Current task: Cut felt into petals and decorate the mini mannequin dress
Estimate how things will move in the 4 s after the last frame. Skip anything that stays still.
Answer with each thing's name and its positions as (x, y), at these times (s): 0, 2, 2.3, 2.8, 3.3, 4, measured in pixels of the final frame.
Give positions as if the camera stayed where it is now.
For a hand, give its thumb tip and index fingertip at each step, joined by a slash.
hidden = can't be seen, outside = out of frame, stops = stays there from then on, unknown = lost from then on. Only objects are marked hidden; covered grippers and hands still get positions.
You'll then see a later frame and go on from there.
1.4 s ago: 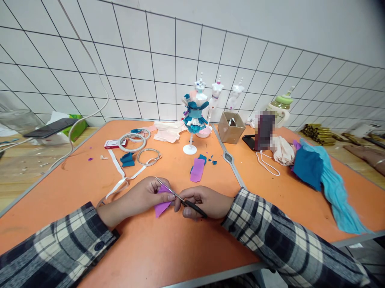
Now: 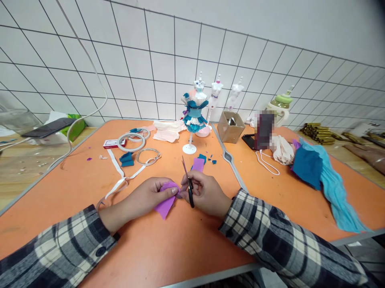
black-handled scissors: (189, 182) (189, 175) (205, 160) (189, 188) (187, 195) (187, 195)
long purple felt strip: (167, 199) (164, 207) (168, 197) (154, 184) (164, 186) (159, 193)
left hand: (181, 192)/(179, 199) (184, 197)/(186, 178) (182, 194)/(179, 201) (163, 177)/(163, 166) (175, 190)/(176, 170) (170, 184)/(176, 177)
right hand: (180, 197)/(182, 184) (179, 191)/(183, 178) (190, 172)/(198, 164) (183, 204)/(191, 202) (182, 216)/(188, 209) (182, 214)/(184, 208)

